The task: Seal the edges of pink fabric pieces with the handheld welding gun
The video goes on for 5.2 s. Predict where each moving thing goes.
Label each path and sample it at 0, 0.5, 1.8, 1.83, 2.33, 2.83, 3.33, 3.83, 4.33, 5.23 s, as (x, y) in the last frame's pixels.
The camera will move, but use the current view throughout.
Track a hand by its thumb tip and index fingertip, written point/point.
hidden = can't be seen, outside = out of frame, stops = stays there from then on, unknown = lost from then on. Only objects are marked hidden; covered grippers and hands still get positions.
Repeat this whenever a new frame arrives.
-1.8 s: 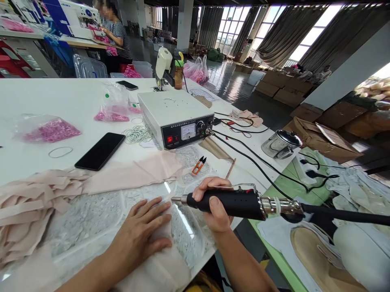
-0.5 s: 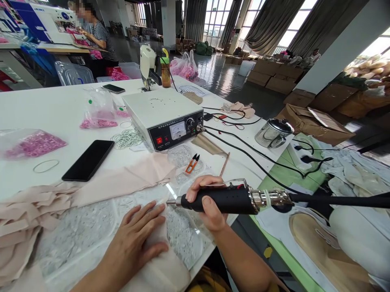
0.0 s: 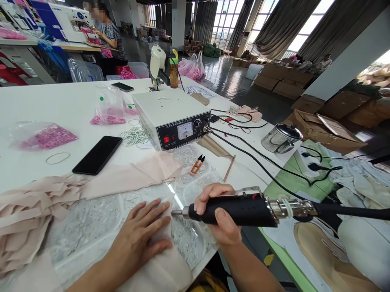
black handheld welding gun: (239, 211) (236, 211) (254, 262) (255, 264) (262, 285) (249, 256) (243, 251) (270, 234) (266, 248) (266, 248)
pale pink fabric piece: (162, 263) (163, 263) (160, 276) (160, 276) (160, 278) (161, 278) (162, 279) (156, 266) (156, 281) outside
left hand: (169, 236)/(169, 222) (168, 236)/(169, 222) (171, 240)/(169, 224) (171, 240)/(169, 223) (167, 231)/(170, 224) (171, 233)/(170, 225) (172, 231)/(170, 225) (137, 275)/(133, 262) (139, 271)/(137, 289) outside
right hand: (218, 208)/(213, 197) (210, 209)/(207, 201) (236, 262)/(222, 242) (238, 267)/(223, 246) outside/(226, 264) (226, 253)/(218, 232) (215, 248)/(211, 232) (258, 213)/(250, 205) (193, 270)/(186, 264) outside

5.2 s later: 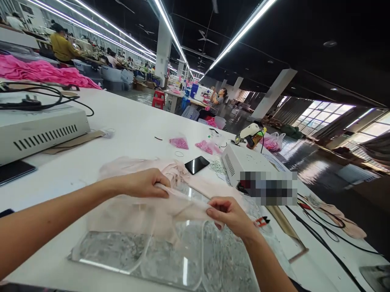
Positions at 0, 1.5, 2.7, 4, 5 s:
pale pink fabric piece: (177, 207) (144, 210) (197, 179) hidden hidden
right hand: (207, 207)/(207, 215) (166, 233)/(169, 238) (215, 186)/(217, 184) (229, 241)/(224, 225) (256, 277)/(252, 287)

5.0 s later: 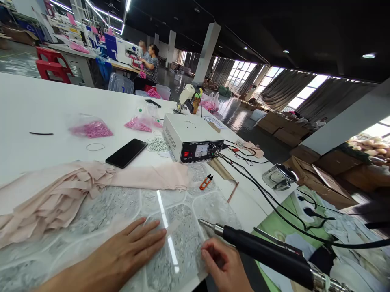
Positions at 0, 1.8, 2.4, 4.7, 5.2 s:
pale pink fabric piece: (119, 251) (129, 241) (133, 238) (135, 230) (136, 230)
left hand: (136, 248)/(168, 244) (143, 260)/(164, 246) unknown
right hand: (203, 251)/(202, 259) (181, 239)/(174, 221) (180, 237)/(174, 220) (182, 238)/(174, 221) (185, 235)/(176, 222)

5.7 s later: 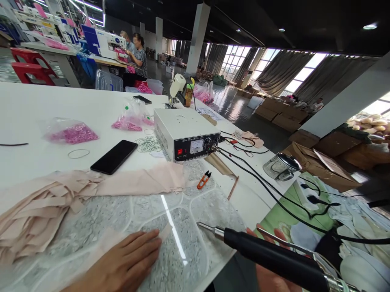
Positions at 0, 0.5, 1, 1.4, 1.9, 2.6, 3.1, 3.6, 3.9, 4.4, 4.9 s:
black handheld welding gun: (274, 258) (255, 234) (222, 216) (218, 213) (209, 209) (211, 210) (205, 209) (200, 216) (198, 217) (206, 226) (206, 226)
pale pink fabric piece: (113, 251) (107, 259) (102, 263) (102, 264) (102, 261) (102, 261) (101, 261) stops
right hand: (278, 266)/(272, 234) (282, 239)/(248, 211) (201, 216)/(202, 200) (207, 211)/(199, 201) (198, 208)/(193, 202) (197, 208)/(194, 204) (189, 207)/(188, 204) (184, 217)/(182, 212) (181, 216)/(179, 213) (192, 226)/(188, 219) (191, 225)/(188, 220)

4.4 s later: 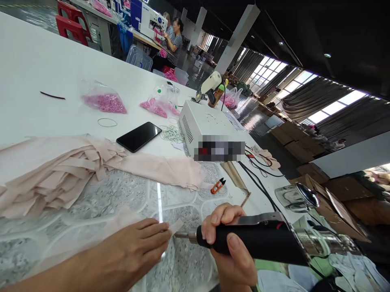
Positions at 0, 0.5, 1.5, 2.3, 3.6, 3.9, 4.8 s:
black handheld welding gun: (256, 241) (254, 241) (266, 247) (269, 244) (267, 246) (265, 244) (260, 238)
pale pink fabric piece: (119, 234) (117, 234) (106, 273) (113, 263) (94, 271) (99, 268) (94, 271)
left hand: (164, 252)/(172, 252) (163, 254)/(174, 251) (137, 248)/(156, 241) (142, 247)/(168, 244) (142, 261)/(169, 249) (141, 268)/(162, 249) (131, 268)/(160, 255)
right hand: (235, 234)/(226, 224) (232, 233)/(225, 226) (232, 231)/(235, 223) (238, 228)/(238, 220) (235, 225)/(232, 217) stops

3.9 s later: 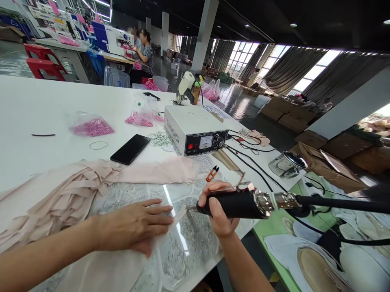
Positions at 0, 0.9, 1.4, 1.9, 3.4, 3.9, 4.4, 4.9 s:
black handheld welding gun: (238, 204) (235, 201) (234, 212) (231, 212) (221, 229) (222, 234) (228, 225) (229, 215)
pale pink fabric piece: (119, 264) (116, 269) (112, 273) (110, 275) (95, 287) (95, 287) (99, 283) (101, 284)
left hand: (155, 256)/(170, 238) (148, 260)/(168, 243) (148, 258)/(166, 242) (149, 253)/(164, 241) (155, 263)/(166, 243) (156, 262)/(166, 242) (154, 263)/(166, 242) (156, 257)/(152, 260)
right hand: (211, 197)/(212, 192) (214, 196)/(213, 191) (214, 207)/(211, 201) (210, 208)/(207, 205) (197, 226)/(195, 222) (202, 230)/(197, 222) (207, 218)/(204, 211) (208, 209)/(205, 204)

